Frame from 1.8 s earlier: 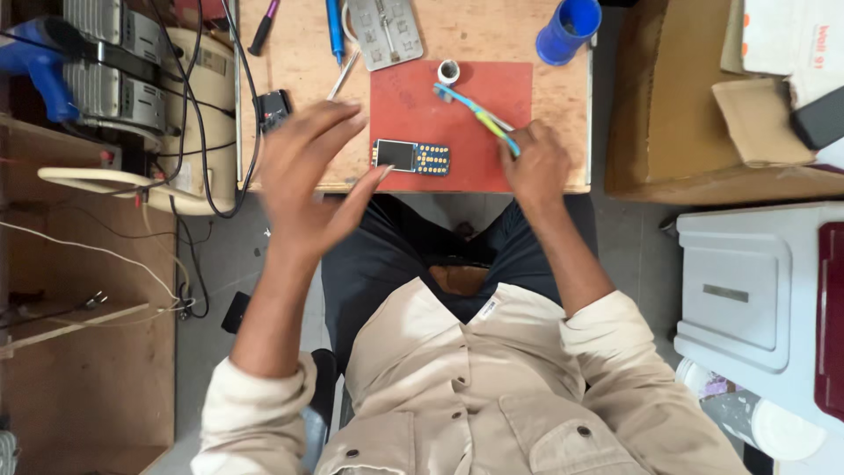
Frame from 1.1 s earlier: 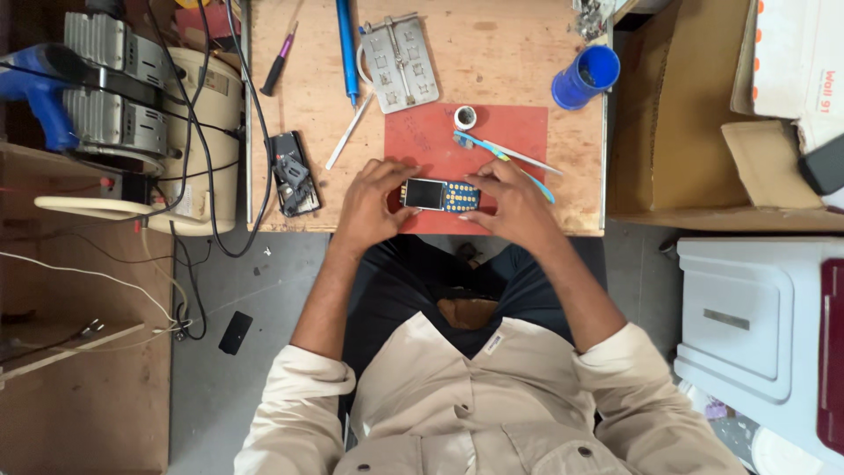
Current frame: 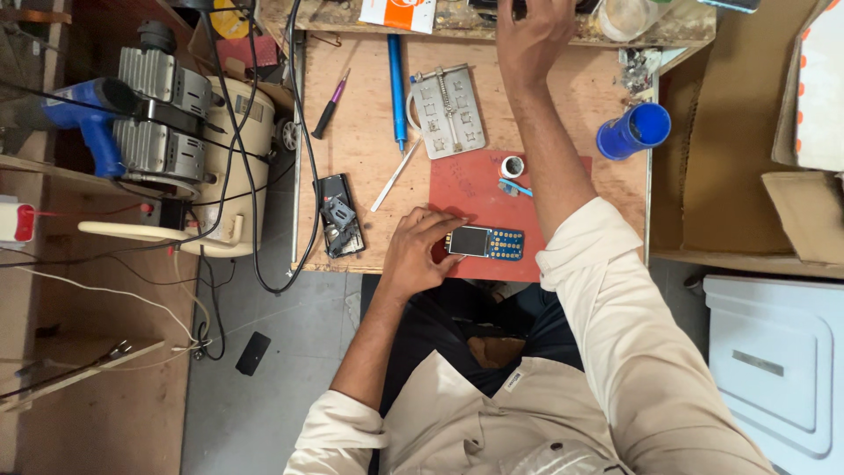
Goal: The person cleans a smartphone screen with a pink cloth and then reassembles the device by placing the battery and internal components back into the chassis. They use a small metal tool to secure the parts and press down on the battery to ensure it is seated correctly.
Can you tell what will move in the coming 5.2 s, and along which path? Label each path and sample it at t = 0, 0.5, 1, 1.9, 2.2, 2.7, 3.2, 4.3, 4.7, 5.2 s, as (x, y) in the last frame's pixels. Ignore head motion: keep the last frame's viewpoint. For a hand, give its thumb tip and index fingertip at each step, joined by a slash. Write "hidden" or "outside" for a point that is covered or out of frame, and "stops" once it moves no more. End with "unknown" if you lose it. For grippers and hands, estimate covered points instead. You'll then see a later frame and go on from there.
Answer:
phone circuit board with screen: (485, 243) (488, 243) (483, 243) (480, 242) (476, 234) (491, 233) (515, 258) (513, 296) (515, 295) (516, 301)
white keypad membrane: hidden hidden hidden (538, 197) (544, 217) (556, 244) (547, 252) (558, 263) (527, 265) (522, 268)
left hand: (462, 260)/(467, 217) (462, 260)/(466, 220) (458, 262)/(463, 222) (466, 256)/(464, 214) (465, 234)/(452, 209) (485, 229)/(475, 218) (506, 251)/(496, 233) (494, 276)/(488, 254) (500, 281)/(495, 253) (503, 279)/(498, 262)

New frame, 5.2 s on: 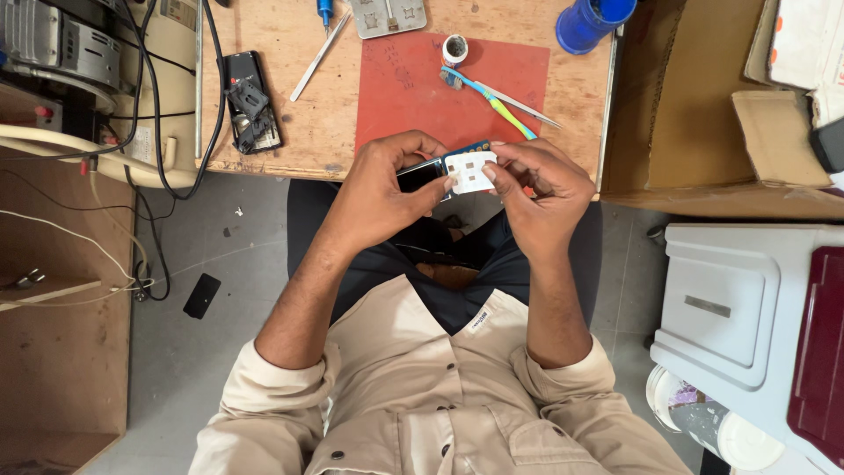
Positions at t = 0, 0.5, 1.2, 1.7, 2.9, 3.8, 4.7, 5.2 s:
right hand: (487, 168)/(498, 145) (484, 168)/(494, 147) (483, 167)/(492, 145) (480, 167)/(488, 147) (484, 166)/(493, 154) (481, 168)/(498, 165) (478, 167)/(497, 164) (477, 169)/(499, 146)

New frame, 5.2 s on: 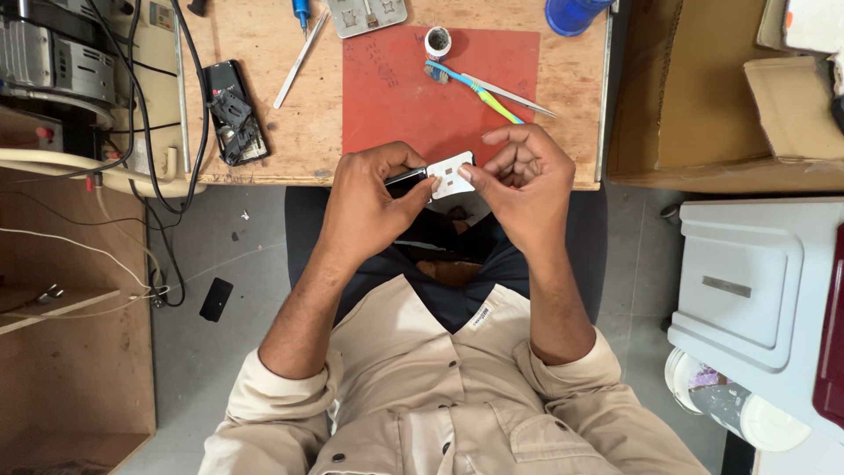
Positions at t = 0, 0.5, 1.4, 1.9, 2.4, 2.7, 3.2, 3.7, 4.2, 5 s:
phone circuit board with screen: (423, 178) (418, 177) (430, 182) (430, 178) (430, 182) (433, 182) (436, 183) (435, 184) (438, 188) (439, 190)
white keypad membrane: (451, 174) (449, 174) (461, 184) (461, 179) (462, 184) (464, 184) (467, 185) stops
left hand: (433, 178)/(421, 174) (432, 178)/(420, 179) (448, 172)/(432, 178) (445, 171)/(435, 175) (445, 177)/(437, 177) (447, 178)/(439, 177) (448, 178)/(444, 179) (449, 182)/(444, 181) (453, 183)/(446, 181) (458, 185)/(449, 180)
right hand: (464, 165)/(486, 140) (464, 167)/(481, 141) (469, 157)/(465, 153) (467, 170)/(469, 147) (464, 178)/(469, 155) (467, 177)/(470, 156) (469, 177)/(473, 158) (467, 186)/(473, 160) (485, 172)/(480, 158) (485, 169)/(481, 161)

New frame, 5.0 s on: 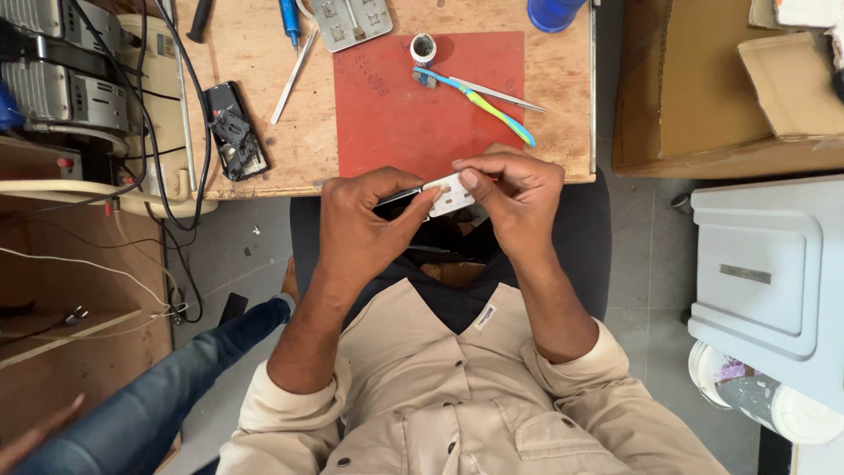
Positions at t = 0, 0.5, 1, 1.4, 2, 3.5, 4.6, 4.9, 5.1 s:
phone circuit board with screen: (418, 195) (409, 191) (414, 193) (412, 193) (418, 175) (447, 141) stops
white keypad membrane: (448, 194) (439, 183) (439, 189) (435, 190) (446, 171) (472, 146) stops
small black plastic bar: hidden hidden hidden hidden hidden hidden (271, 126) (325, 125) (325, 125)
left hand: (435, 189)/(426, 184) (422, 178)/(414, 178) (426, 178)/(416, 186) (421, 179)/(415, 187) (421, 169)/(409, 161) (256, 142)/(243, 138) (282, 136)/(260, 123) (291, 130)/(252, 115) (279, 144)/(227, 131)
right hand: (462, 171)/(459, 163) (450, 181)/(453, 165) (433, 186)/(429, 158) (443, 168)/(430, 168) (433, 180)/(430, 149) (456, 164)/(461, 124) stops

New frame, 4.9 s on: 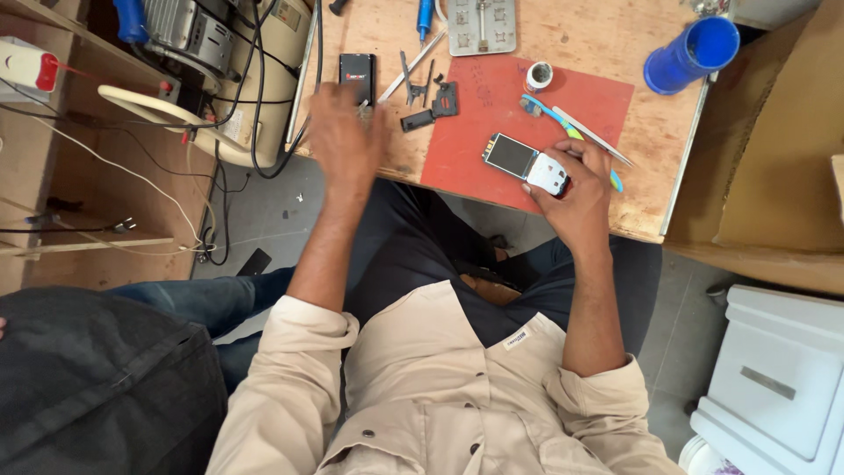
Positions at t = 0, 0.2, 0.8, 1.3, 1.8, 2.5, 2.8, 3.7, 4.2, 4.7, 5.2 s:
phone circuit board with screen: (526, 164) (527, 163) (527, 165) (530, 164) (550, 168) (554, 162) (553, 161) (548, 162) (549, 161) (560, 163) (574, 276)
white keypad membrane: (549, 175) (547, 174) (549, 175) (550, 173) (573, 176) (574, 172) (575, 171) (570, 172) (569, 171) (583, 173) (622, 279)
black phone front housing with keypad: (356, 92) (361, 102) (339, 58) (345, 61) (455, 151) (463, 154) (463, 160) (455, 160) (455, 160) (455, 157) (428, 188)
black phone battery: (356, 75) (360, 82) (378, 74) stops
left hand: (389, 114)/(361, 91) (372, 124)/(334, 99) (331, 86)/(323, 72) (336, 90)/(318, 77) (434, 147)/(413, 147) (449, 148)/(431, 119) (440, 152)/(431, 132) (412, 131)/(405, 115) (405, 96)/(394, 88) (463, 179)/(452, 144) (444, 182)/(444, 157)
right hand: (527, 190)/(546, 156) (527, 190)/(545, 156) (527, 193)/(547, 157) (528, 191)/(548, 154) (549, 194)/(570, 152) (550, 189)/(574, 148) (549, 188)/(574, 145) (547, 188)/(568, 151) (547, 189)/(569, 152) (560, 184)/(581, 151) (575, 274)/(630, 237)

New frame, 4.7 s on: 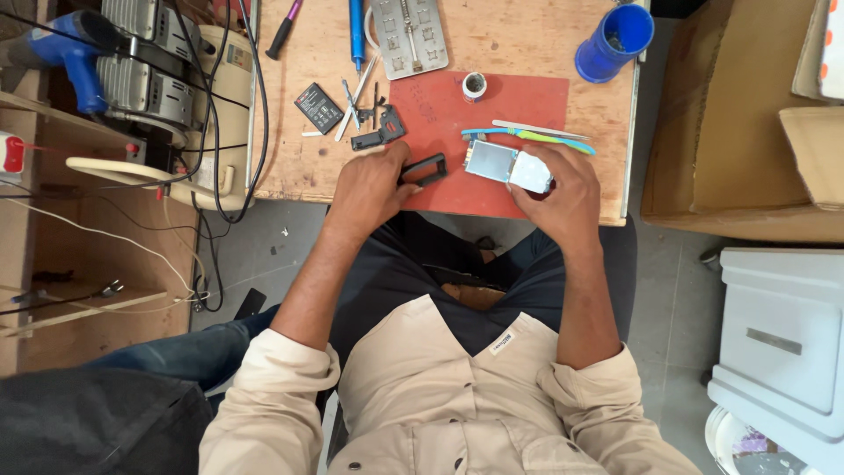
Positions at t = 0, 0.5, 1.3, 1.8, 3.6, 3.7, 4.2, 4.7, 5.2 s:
phone circuit board with screen: (508, 166) (514, 285) (480, 176) (482, 169) (458, 161) stops
white keypad membrane: (531, 173) (560, 280) (507, 187) (501, 187) (480, 166) stops
black phone front housing with keypad: (411, 174) (389, 209) (415, 209) (422, 208) (391, 205) (391, 201) (417, 189) (406, 182) hidden
pink cloth: hidden hidden hidden hidden hidden hidden hidden (460, 46) (408, 159)
left hand: (421, 195)/(403, 163) (400, 202)/(398, 176) (420, 230)/(405, 173) (411, 209)/(415, 174) (392, 223)/(359, 176) (392, 221)/(359, 176) (407, 215)/(381, 163) (399, 164)/(364, 116) (410, 135)/(410, 136)
right hand: (514, 185)/(527, 151) (522, 279)/(564, 236) (485, 189)/(495, 168) (519, 165)/(503, 162) unknown

